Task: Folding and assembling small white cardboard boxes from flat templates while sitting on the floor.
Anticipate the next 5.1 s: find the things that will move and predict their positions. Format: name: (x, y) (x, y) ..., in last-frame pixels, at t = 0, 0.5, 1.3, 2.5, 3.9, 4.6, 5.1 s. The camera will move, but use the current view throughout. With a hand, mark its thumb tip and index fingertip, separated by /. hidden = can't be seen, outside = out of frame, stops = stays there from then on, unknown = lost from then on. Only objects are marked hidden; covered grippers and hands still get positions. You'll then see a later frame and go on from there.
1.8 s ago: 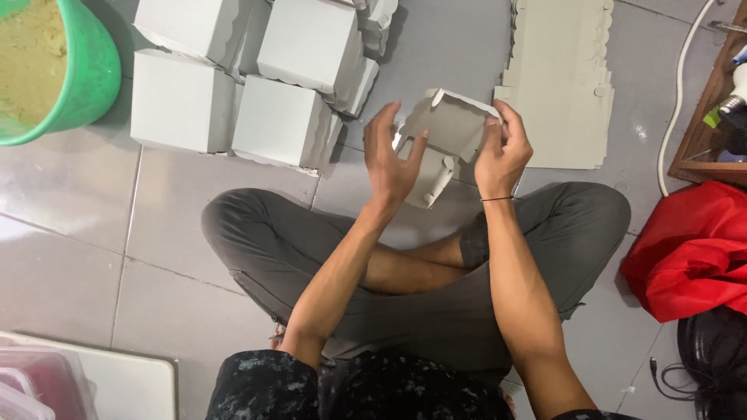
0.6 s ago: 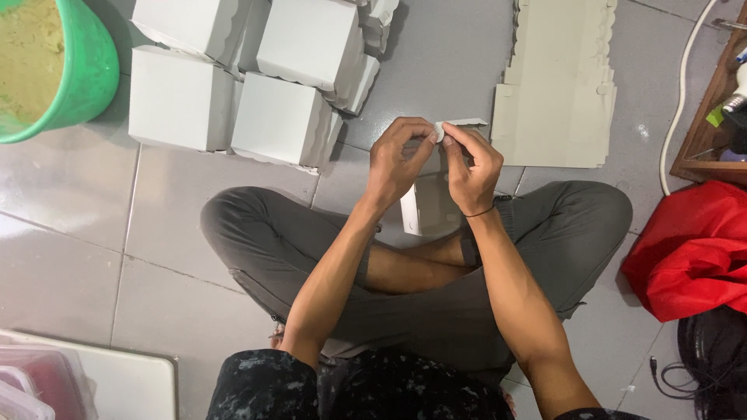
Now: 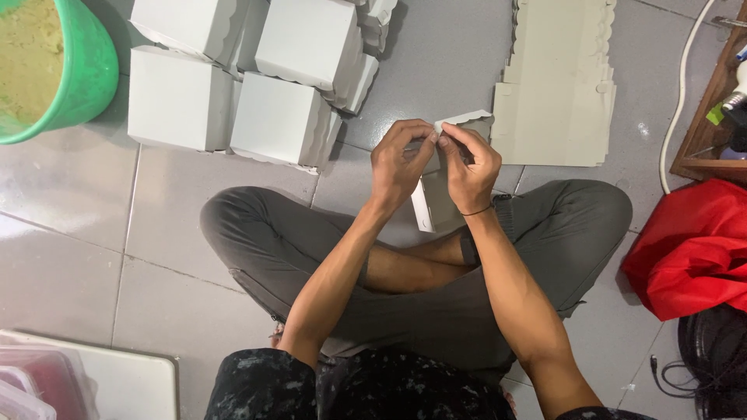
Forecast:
white cardboard box: (446, 170) (444, 169) (445, 170) (439, 146) (437, 155) (434, 122) (439, 116)
left hand: (430, 137)/(433, 131) (433, 140)/(434, 134) (443, 153)/(430, 116) (409, 128)/(406, 95) (417, 149)/(395, 152) (415, 133)/(401, 139) (410, 133)/(403, 126)
right hand: (442, 135)/(442, 125) (439, 139)/(443, 130) (439, 145)/(444, 131) (475, 131)/(474, 118) (460, 144)/(475, 142) (455, 137)/(460, 147) (456, 134)/(472, 123)

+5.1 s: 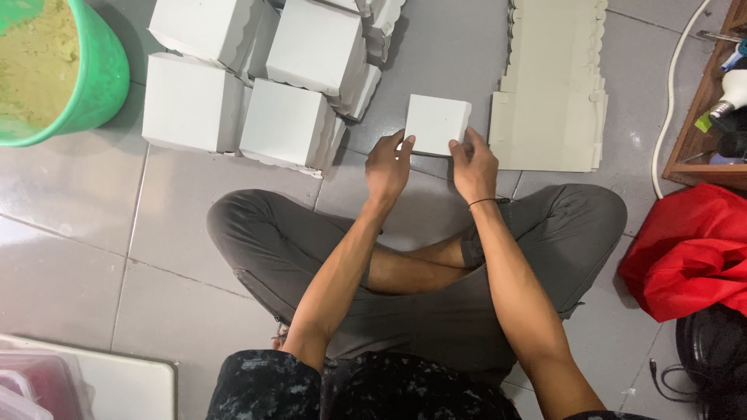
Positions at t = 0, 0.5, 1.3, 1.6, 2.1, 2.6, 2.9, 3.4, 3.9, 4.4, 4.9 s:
white cardboard box: (437, 125) (437, 114) (285, 40) stops
left hand: (409, 140)/(403, 134) (416, 130)/(399, 124) (333, 107)/(268, 99) (366, 126)/(302, 85) (432, 188)/(434, 154) (432, 197)/(440, 166) (431, 199)/(438, 169) (434, 207)/(438, 179) (498, 176)/(474, 147) (501, 171)/(473, 137) (491, 160)/(469, 138)
right hand: (454, 142)/(469, 132) (463, 130)/(467, 112) (480, 130)/(478, 111) (466, 138)/(474, 120) (544, 147)/(599, 150) (543, 144)/(601, 146) (542, 144)/(597, 144) (554, 141)/(585, 140) (543, 134)/(596, 137) (535, 136)/(587, 138) (535, 136)/(587, 138)

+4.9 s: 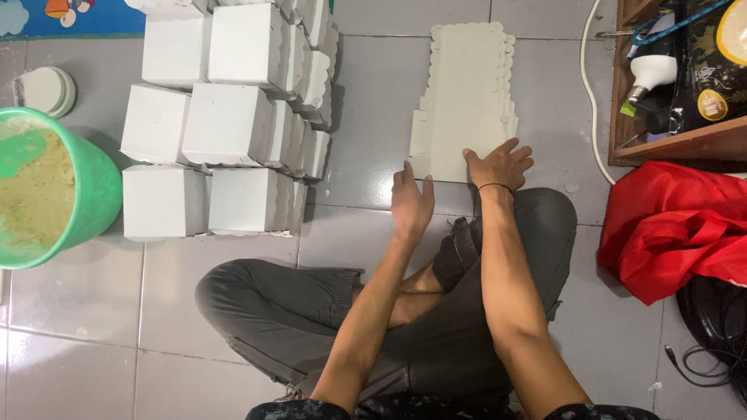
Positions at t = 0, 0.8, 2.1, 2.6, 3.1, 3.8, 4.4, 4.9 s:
scalloped cardboard box template: (466, 105) (430, 96) (375, 138) (375, 137) (372, 135) (377, 132) (374, 135) (378, 143)
left hand: (427, 179)/(407, 165) (375, 125)/(370, 119) (375, 218)/(378, 215) (370, 200)/(364, 194) (354, 188)/(336, 186) (372, 190)/(365, 183) (370, 195)/(366, 189) (377, 209)/(373, 201)
right hand: (468, 150)/(516, 142) (507, 117)/(496, 122) (415, 215)/(407, 203) (406, 191)/(426, 177) (380, 199)/(380, 195) (385, 196)/(382, 186) (377, 200)/(374, 195) (389, 206)/(382, 199)

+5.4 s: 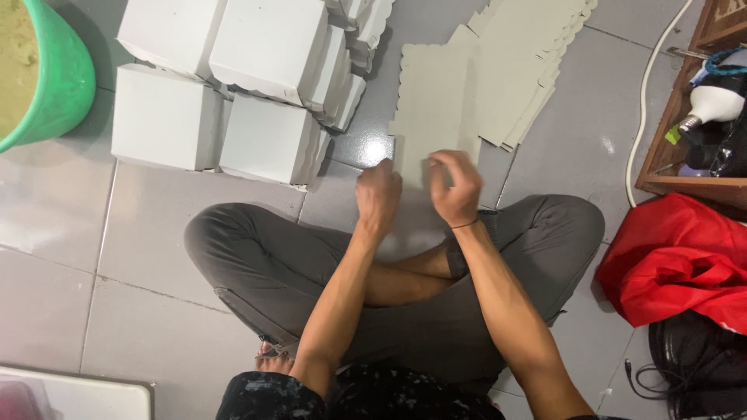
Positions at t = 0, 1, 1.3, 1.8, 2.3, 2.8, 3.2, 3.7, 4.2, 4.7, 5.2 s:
scalloped cardboard box template: (437, 115) (410, 101) (410, 96) (409, 100) (407, 111) (411, 128) (414, 135) (412, 131) (424, 141) (438, 146) (451, 157)
left hand: (391, 178)/(390, 176) (415, 174)/(416, 168) (414, 170)/(419, 162) (419, 174)/(428, 163) (415, 179)/(426, 175) (398, 158)/(358, 127) (387, 170)/(395, 144) (392, 164)/(399, 143) (401, 171)/(407, 127) (404, 186)/(398, 181) (412, 168)/(409, 164)
right hand: (437, 159)/(427, 157) (432, 166)/(438, 153) (426, 166)/(437, 154) (430, 171)/(431, 161) (425, 178)/(433, 167) (437, 180)/(460, 153) (436, 172)/(432, 152) (431, 170)/(428, 154) (427, 161)/(428, 143) (421, 163)/(424, 149) (419, 169)/(423, 162)

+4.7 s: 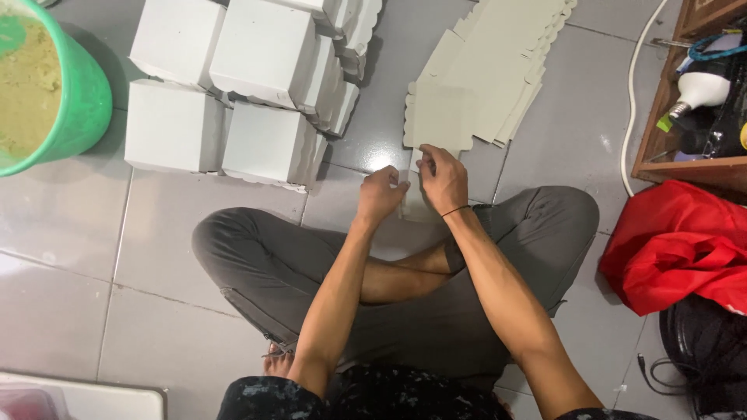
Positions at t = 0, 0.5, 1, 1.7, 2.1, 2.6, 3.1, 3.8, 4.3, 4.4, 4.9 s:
scalloped cardboard box template: (435, 147) (448, 157) (445, 150) (445, 160) (444, 162) (406, 145) (417, 138) (403, 149) stops
left hand: (405, 187)/(399, 183) (411, 169)/(409, 166) (413, 165)/(411, 168) (406, 167)/(409, 165) (415, 172)/(408, 168) (382, 158)/(381, 167) (399, 147)/(384, 153) (415, 154)/(420, 151) (415, 155)/(420, 153) (415, 155)/(420, 153) (421, 158)/(423, 156)
right hand: (419, 163)/(422, 150) (417, 170)/(421, 162) (419, 171)/(418, 162) (420, 165)/(422, 161) (426, 170)/(422, 162) (431, 154)/(427, 150) (439, 158)/(445, 146) (433, 158)/(439, 151) stops

